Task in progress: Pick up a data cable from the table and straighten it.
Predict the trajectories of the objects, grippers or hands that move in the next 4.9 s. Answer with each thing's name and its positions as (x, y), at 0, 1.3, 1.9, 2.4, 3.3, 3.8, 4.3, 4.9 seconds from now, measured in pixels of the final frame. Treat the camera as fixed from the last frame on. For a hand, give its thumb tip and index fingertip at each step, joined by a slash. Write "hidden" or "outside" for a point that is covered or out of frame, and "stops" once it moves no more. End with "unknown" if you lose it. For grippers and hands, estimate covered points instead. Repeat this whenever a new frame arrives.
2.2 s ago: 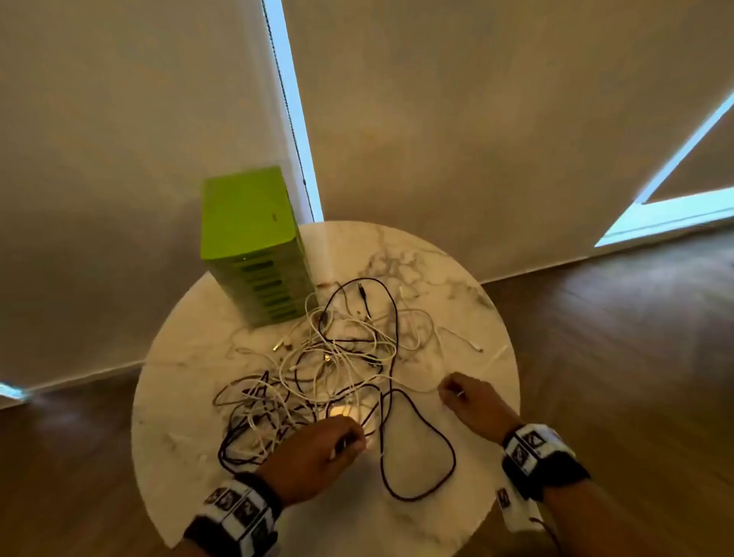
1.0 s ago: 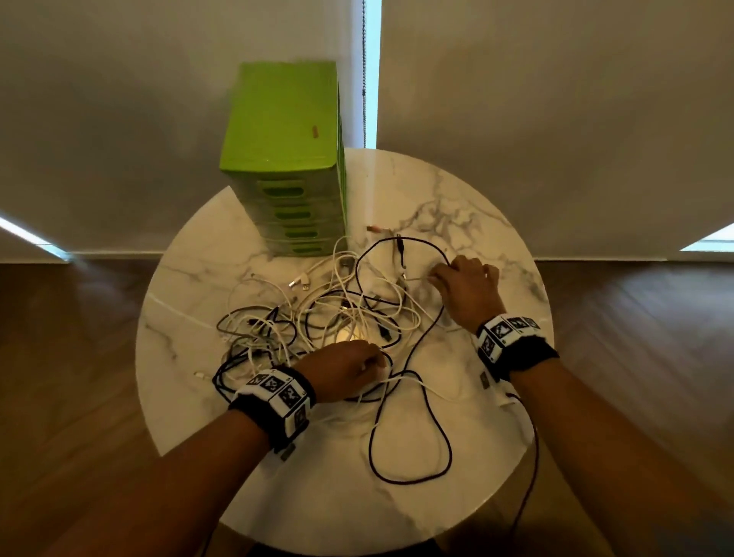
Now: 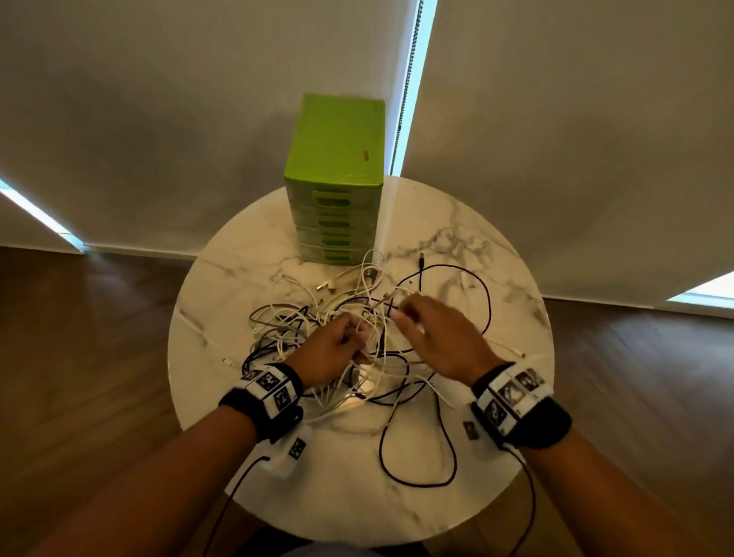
pale pink USB cable: (388, 316) (374, 308) (350, 293) (363, 298) (459, 375) (535, 398) (460, 381) (405, 345)
left hand: (365, 332)/(365, 335) (369, 277)/(392, 306) (350, 269)/(358, 312) (344, 254)/(366, 264) (474, 327)/(475, 340) (519, 345)/(521, 379) (479, 331)/(484, 365) (422, 284)/(431, 310)
right hand: (397, 310)/(403, 312) (380, 349)/(385, 381) (409, 329)/(418, 358) (368, 340)/(362, 371) (492, 418)/(499, 377) (551, 453)/(537, 463) (445, 402)/(452, 381) (417, 417)/(419, 378)

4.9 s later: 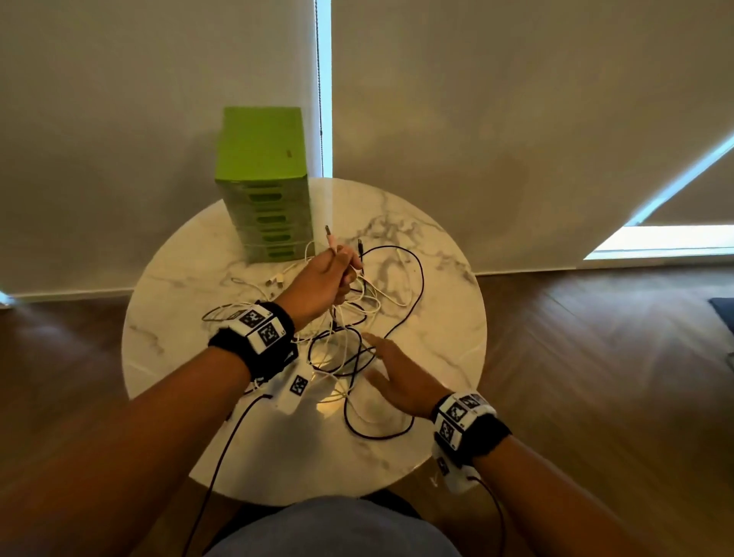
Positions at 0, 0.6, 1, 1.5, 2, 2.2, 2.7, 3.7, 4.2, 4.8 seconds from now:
pale pink USB cable: (342, 301) (337, 308) (338, 308) (342, 315) (303, 300) (268, 297) (307, 310) (300, 304) (275, 321) (345, 324)
white USB cable: (392, 299) (392, 299) (382, 292) (348, 275) (312, 294) (297, 292) (314, 277) (302, 275) (295, 285) (377, 303)
left hand: (347, 247)/(359, 268) (337, 255)/(350, 267) (340, 260)/(353, 270) (333, 261)/(355, 268) (278, 239)/(284, 255) (234, 216)/(231, 234) (290, 241)/(322, 263) (289, 231)/(311, 251) (253, 213)/(270, 241) (379, 276)/(373, 282)
right hand: (367, 369)/(365, 337) (403, 292)/(419, 279) (386, 284)/(385, 287) (364, 293)/(354, 279) (350, 326)/(355, 348) (363, 331)/(368, 355) (315, 291)/(321, 322) (307, 297)/(312, 334) (348, 303)/(361, 331) (384, 312)/(386, 317)

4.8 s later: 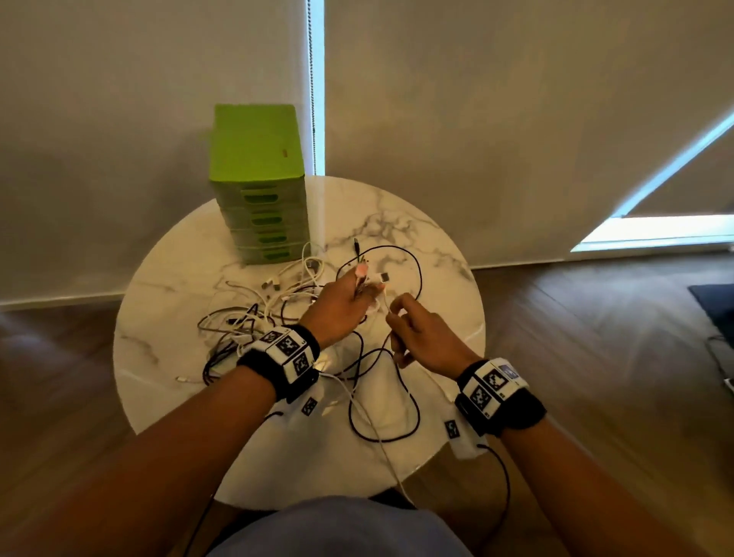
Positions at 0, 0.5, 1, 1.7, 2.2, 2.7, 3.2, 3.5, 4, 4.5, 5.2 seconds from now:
pale pink USB cable: (350, 327) (405, 365) (378, 358) (367, 334) (350, 334) (331, 307) (333, 305) (330, 310) (344, 309) (334, 322) (259, 312)
white USB cable: (382, 304) (424, 375) (432, 309) (384, 304) (348, 329) (331, 307) (333, 305) (330, 310) (344, 309) (332, 323) (256, 312)
white USB cable: hidden hidden hidden hidden hidden (371, 298) (371, 298) (367, 299) (364, 258) (334, 284) (285, 299)
left hand: (383, 278)/(376, 283) (415, 303)/(419, 314) (380, 284)/(391, 302) (342, 272)/(359, 288) (343, 256)/(361, 272) (322, 250)/(337, 254) (335, 261)/(339, 271) (339, 265)/(343, 273) (346, 247)/(350, 262) (320, 258)/(336, 272) (227, 214)/(234, 238)
right hand: (389, 314)/(391, 319) (449, 415)/(455, 384) (444, 345)/(438, 350) (403, 318)/(400, 329) (347, 358)/(346, 335) (344, 315)/(348, 345) (383, 293)/(392, 303) (372, 293)/(385, 300) (371, 254)/(373, 260) (341, 295)/(344, 311) (340, 297)/(351, 322)

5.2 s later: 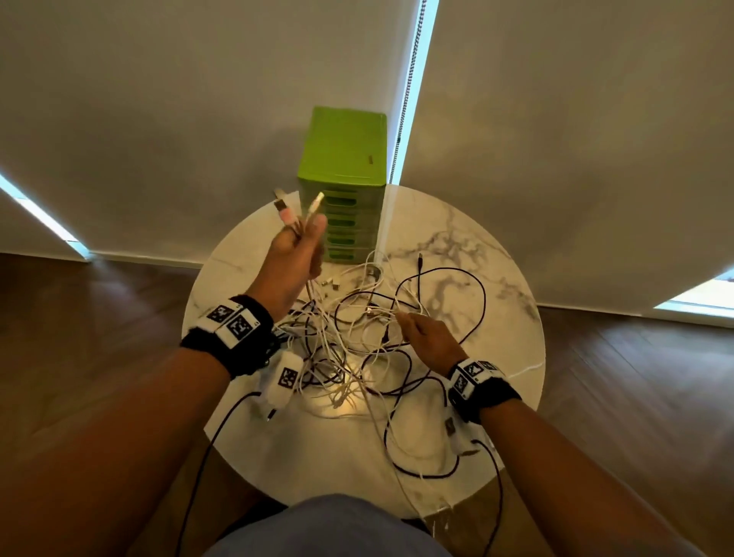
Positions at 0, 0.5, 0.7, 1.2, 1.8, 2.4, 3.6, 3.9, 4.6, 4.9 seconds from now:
pale pink USB cable: (325, 312) (349, 326) (336, 307) (345, 334) (335, 308) (351, 342) (395, 350) (440, 383) (435, 409) (439, 411)
white USB cable: (321, 312) (349, 326) (336, 307) (345, 334) (335, 308) (351, 342) (395, 350) (440, 383) (435, 409) (439, 411)
white USB cable: (350, 304) (366, 274) (356, 285) (368, 296) (354, 282) (411, 308) (445, 326) (499, 364) (486, 411) (495, 393)
left hand: (314, 214)/(315, 237) (343, 242)/(374, 244) (313, 220)/(348, 223) (362, 262)/(375, 294) (320, 216)/(328, 234) (383, 268)/(388, 274) (423, 289)/(423, 302) (492, 316)/(482, 328) (494, 364)/(482, 366) (503, 362)/(487, 369)
right hand: (400, 312)/(406, 339) (370, 300)/(367, 337) (390, 315)/(389, 344) (372, 275)/(372, 300) (388, 325)/(388, 348) (387, 282)/(394, 312) (448, 348)/(501, 303) (476, 358)/(468, 350) (485, 480)/(522, 411) (480, 395)/(480, 386)

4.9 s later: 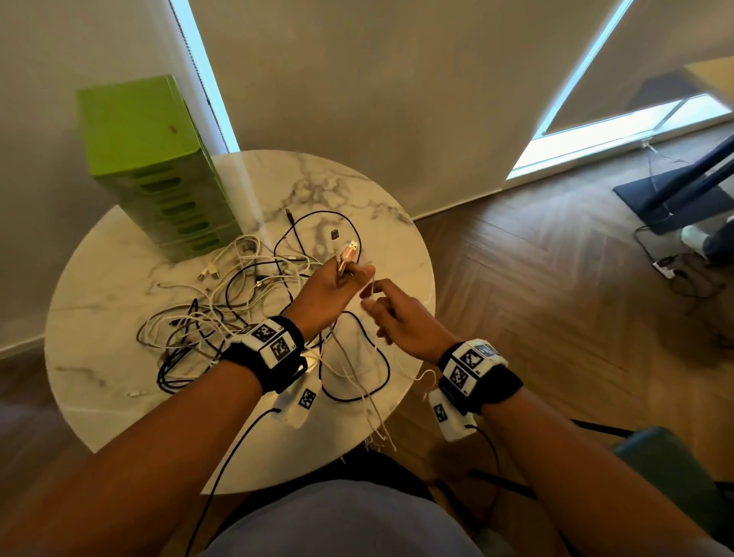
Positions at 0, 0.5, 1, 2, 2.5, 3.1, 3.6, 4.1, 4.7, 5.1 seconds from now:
pale pink USB cable: (338, 333) (307, 315) (282, 308) (271, 263) (266, 288) (264, 282) (277, 286) (271, 291) (244, 312) (163, 302)
white USB cable: (338, 333) (307, 315) (282, 308) (271, 263) (266, 288) (264, 282) (277, 286) (271, 291) (244, 312) (163, 302)
white USB cable: (372, 293) (327, 300) (316, 311) (278, 266) (275, 285) (271, 284) (283, 288) (276, 291) (247, 314) (169, 303)
black USB cable: (298, 237) (298, 237) (298, 237) (298, 237) (298, 237) (298, 237) (318, 253) (280, 221) (247, 286) (206, 272)
left hand: (370, 265)/(364, 277) (304, 228)/(323, 258) (246, 217)/(264, 254) (215, 199)/(199, 211) (248, 214)/(239, 227) (268, 228)/(267, 233) (275, 232)/(270, 235) (263, 227)/(252, 235) (192, 238)/(232, 254) (58, 215)/(100, 239)
right hand: (364, 302)/(365, 296) (354, 314)/(353, 289) (372, 313)/(370, 310) (312, 293)/(325, 301) (311, 275)/(322, 293) (299, 254)/(313, 257) (324, 255)/(327, 265) (286, 240)/(277, 235) (259, 312)/(268, 318) (265, 270)/(279, 287)

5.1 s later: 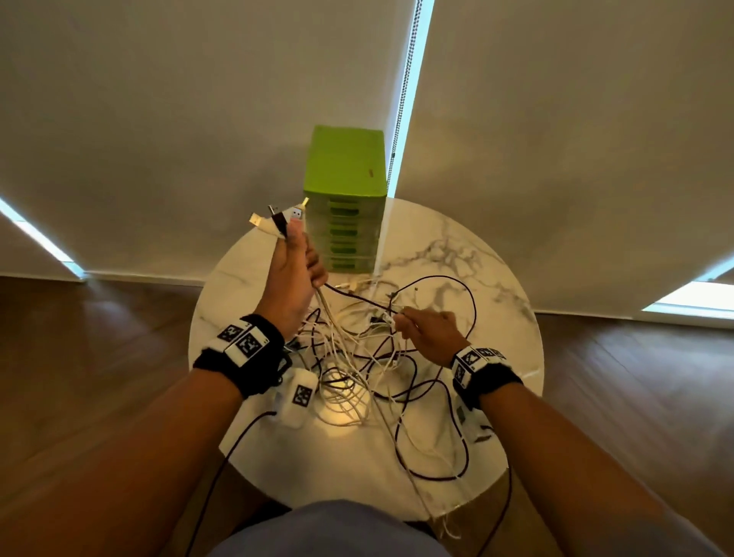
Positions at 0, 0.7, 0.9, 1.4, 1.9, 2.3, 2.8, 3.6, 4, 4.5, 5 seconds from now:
pale pink USB cable: (327, 312) (350, 319) (332, 301) (340, 321) (327, 321) (343, 333) (346, 327) (344, 336) (332, 298) (335, 340) (346, 345)
white USB cable: (327, 312) (350, 319) (332, 301) (340, 321) (327, 321) (343, 333) (346, 327) (344, 336) (332, 298) (335, 340) (346, 345)
white USB cable: (330, 316) (352, 323) (334, 306) (344, 324) (331, 324) (346, 333) (349, 329) (348, 336) (335, 303) (340, 340) (350, 345)
black USB cable: (356, 297) (367, 298) (354, 287) (362, 256) (350, 288) (379, 278) (382, 280) (380, 279) (351, 267) (388, 280) (399, 292)
left hand: (294, 221)/(310, 247) (338, 235)/(366, 245) (301, 204)/(334, 220) (340, 255)/(351, 250) (314, 240)/(331, 254) (366, 261)/(373, 294) (363, 247)/(376, 271) (373, 271)/(377, 277) (316, 210)/(326, 221) (362, 269)/(365, 270) (380, 271)/(383, 279)
right hand: (397, 314)/(401, 333) (361, 323)/(372, 336) (387, 322)/(388, 341) (380, 262)/(384, 286) (382, 306)/(396, 335) (394, 284)/(409, 315) (356, 302)/(360, 335) (371, 292)/(373, 313) (376, 320)/(385, 341) (376, 289)/(378, 304) (378, 314)/(376, 323)

